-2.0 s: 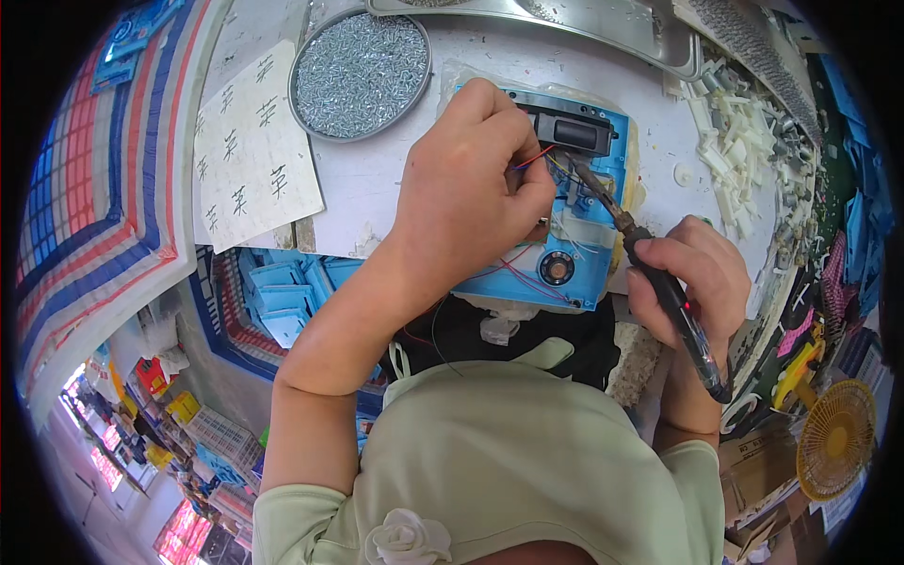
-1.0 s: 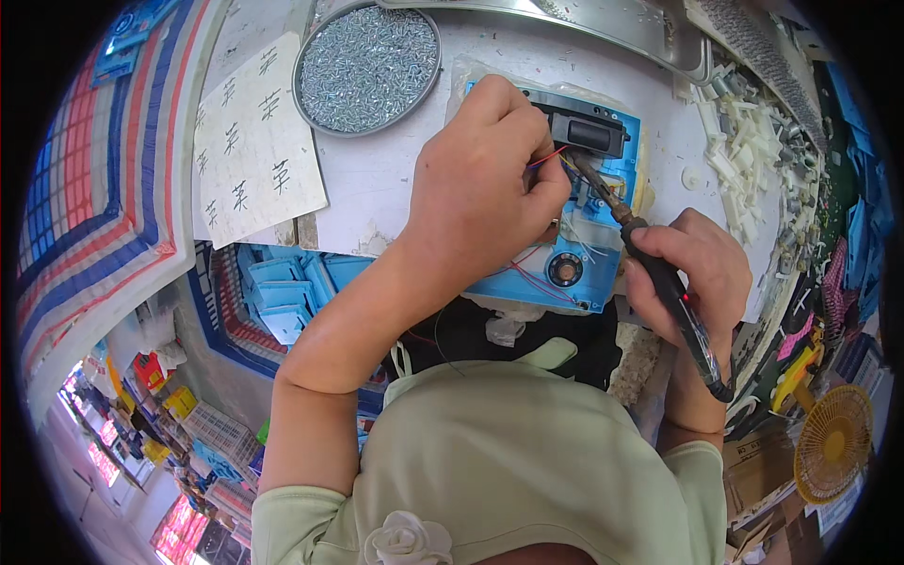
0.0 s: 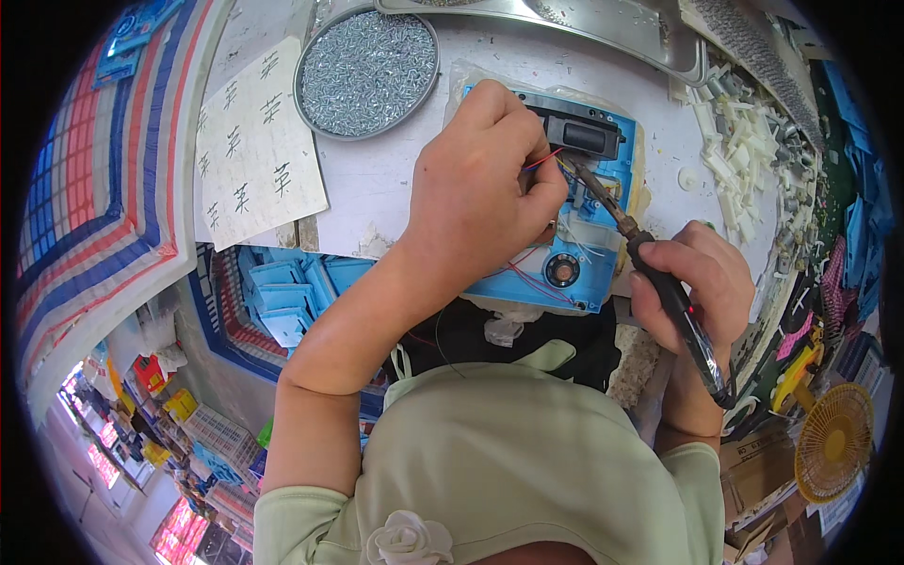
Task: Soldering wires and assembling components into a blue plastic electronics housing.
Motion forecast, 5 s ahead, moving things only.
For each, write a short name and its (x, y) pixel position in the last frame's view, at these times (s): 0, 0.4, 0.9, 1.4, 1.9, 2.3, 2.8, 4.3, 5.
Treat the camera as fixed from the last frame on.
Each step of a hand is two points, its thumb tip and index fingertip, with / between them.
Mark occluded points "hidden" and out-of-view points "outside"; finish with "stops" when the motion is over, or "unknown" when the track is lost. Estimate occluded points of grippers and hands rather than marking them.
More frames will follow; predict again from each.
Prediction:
black soldering iron: (655, 270) (667, 277) (674, 278) (677, 277) (707, 282) (745, 283) (669, 218) (679, 336) (689, 328)
thin white wires: (576, 239) (576, 239) (576, 239) (576, 239) (582, 231) (586, 224) (592, 218) (562, 251) (562, 252)
left hand: (536, 160)/(529, 157) (536, 158)/(531, 157) (541, 159)/(533, 159) (541, 158)/(534, 160) (553, 212)/(559, 189) (565, 228)/(569, 214) (577, 226)/(569, 212) (538, 249)/(558, 241) (538, 247)/(558, 240)
right hand: (637, 270)/(654, 244) (635, 275)/(656, 251) (641, 275)/(664, 252) (642, 275)/(664, 251) (677, 285)/(704, 260) (695, 285)/(730, 243) (602, 216)/(631, 157) (650, 328)/(652, 309) (660, 322)/(664, 294)

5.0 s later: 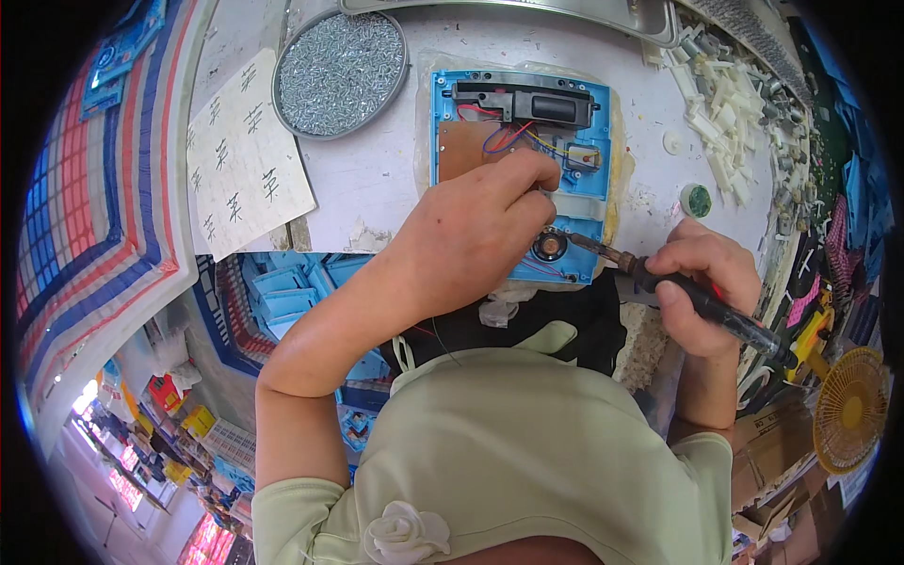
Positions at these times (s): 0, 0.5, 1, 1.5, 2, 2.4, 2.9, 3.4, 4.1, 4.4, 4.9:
black soldering iron: (678, 285) (695, 296) (685, 286) (680, 280) (707, 312) (739, 327) (843, 396) (854, 328) stops
thin white wires: (548, 226) (548, 224) (544, 206) (544, 205) (545, 207) (537, 204) stops
left hand: (525, 225)/(543, 215) (532, 229)/(546, 220) (525, 236)/(548, 222) (523, 237)/(549, 223) (523, 237)/(549, 222) (512, 233)/(540, 218) (487, 225)/(514, 212) (481, 226)/(511, 214) (548, 187)/(572, 158) stops
right hand: (656, 289)/(658, 260) (668, 294)/(670, 265) (657, 292)/(658, 267) (652, 291)/(653, 263) (671, 301)/(675, 273) (694, 315)/(703, 284) (841, 387)/(843, 380) (750, 283)/(757, 259) (601, 163)/(619, 169) (610, 156)/(626, 159) (592, 163)/(615, 176)

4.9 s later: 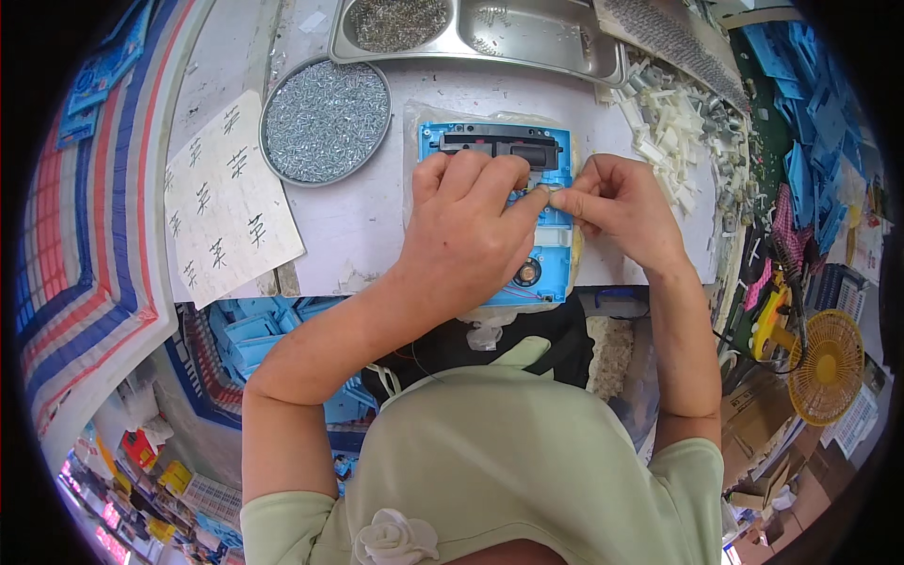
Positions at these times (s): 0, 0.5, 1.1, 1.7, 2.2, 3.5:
blue plastic back cover: hidden hidden (833, 130) (822, 151) (838, 137) (502, 205)
left hand: (522, 225)/(540, 195) (509, 224)/(527, 190) (504, 230)/(525, 192) (512, 226)/(531, 190) (481, 191)/(512, 170) (467, 239)/(418, 165)
right hand: (554, 197)/(574, 206) (550, 188)/(570, 195) (795, 119)/(797, 125) (833, 160)/(836, 160) (845, 218)/(859, 198) (557, 257)/(559, 200)

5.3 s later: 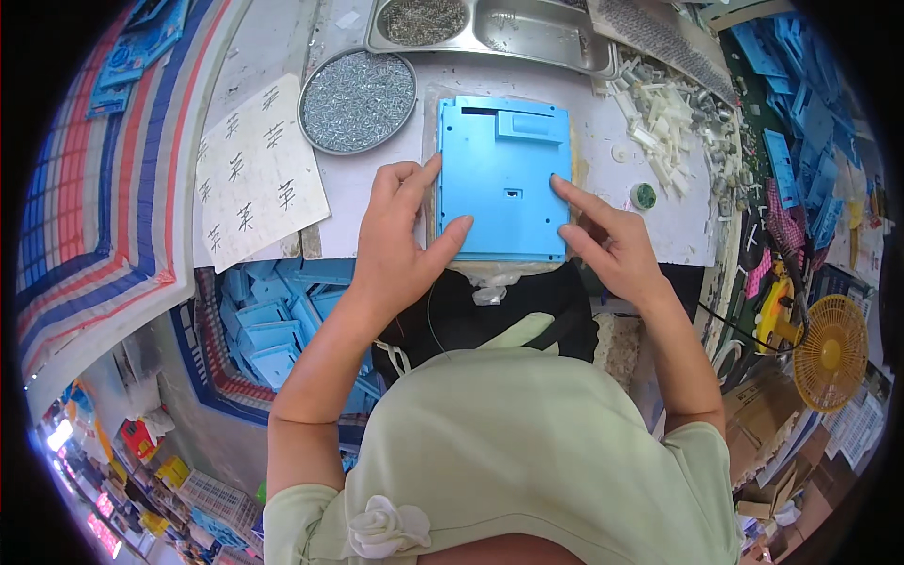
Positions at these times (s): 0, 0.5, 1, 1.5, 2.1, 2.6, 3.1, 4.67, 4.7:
left hand: (459, 223)/(440, 155) (381, 138)/(375, 121) (348, 107)/(340, 110) (432, 129)/(422, 139) (452, 122)/(423, 128) (520, 219)/(531, 224) (532, 183)/(544, 171) (344, 108)/(339, 105) (338, 104)/(333, 102)
right hand: (563, 234)/(555, 182) (504, 106)/(491, 90) (369, 85)/(379, 77) (379, 63)/(388, 54) (587, 149)/(588, 132) (541, 232)/(541, 207) (642, 161)/(637, 154) (636, 157)/(630, 131) (641, 165)/(636, 140)

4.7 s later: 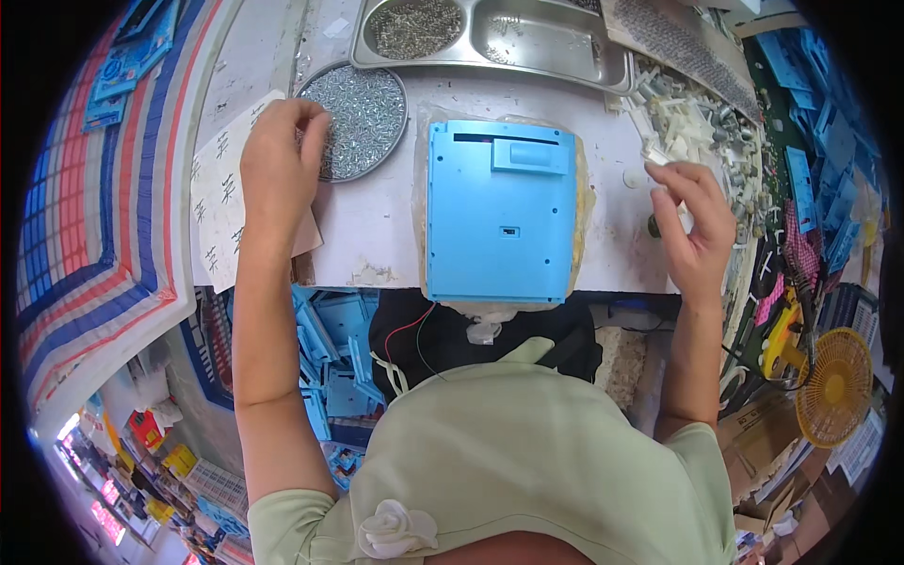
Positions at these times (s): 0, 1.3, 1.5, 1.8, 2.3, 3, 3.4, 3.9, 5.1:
gray electric screwdriver: hidden hidden hidden (596, 310) (229, 397) (762, 161) (686, 452) (607, 441) (317, 34)
left hand: (328, 121)/(323, 118) (468, 255)/(472, 248) (499, 273)/(498, 263) (534, 280)/(524, 268) (525, 271)/(520, 256) (349, 121)/(342, 113) (337, 102)/(326, 112) (504, 253)/(493, 255) (505, 260)/(493, 262)

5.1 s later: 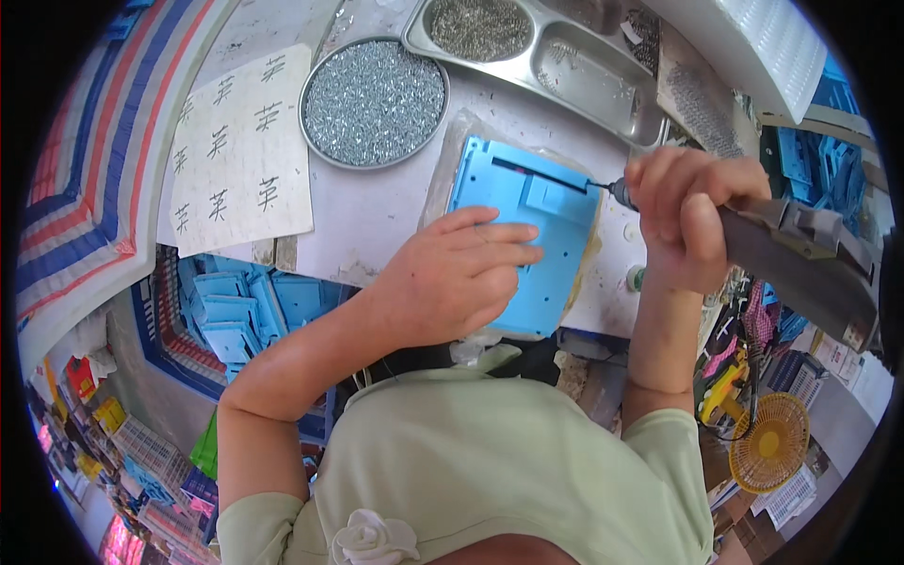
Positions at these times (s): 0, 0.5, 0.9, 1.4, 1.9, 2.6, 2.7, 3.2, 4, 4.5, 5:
blue plastic back cover: (538, 219) (538, 219) (538, 219) (538, 219) (538, 219) (494, 250) (488, 258) (472, 253) stops
gray electric screwdriver: (763, 243) (774, 290) (725, 415) (695, 115) (640, 75) (664, 242) (684, 252) (684, 338) (578, 372) (537, 459) (560, 463)
left hand: (504, 289)/(494, 290) (506, 284)/(505, 279) (501, 279)/(514, 270) (384, 116)/(375, 112) (396, 111)/(374, 113) (458, 219)/(440, 209) (459, 225)/(440, 216) (477, 239)/(459, 230) (405, 255)/(372, 265) (442, 281)/(437, 272) (364, 269)/(362, 217)
right hand: (696, 211)/(705, 214) (767, 308)/(797, 250) (684, 476)/(719, 392) (592, 92)/(594, 47) (496, 73)/(515, 69) (586, 254)/(589, 118) (555, 209)/(569, 112) (632, 387)/(632, 230) (425, 341)/(458, 293) (483, 486)/(506, 373) (427, 416)/(453, 391)

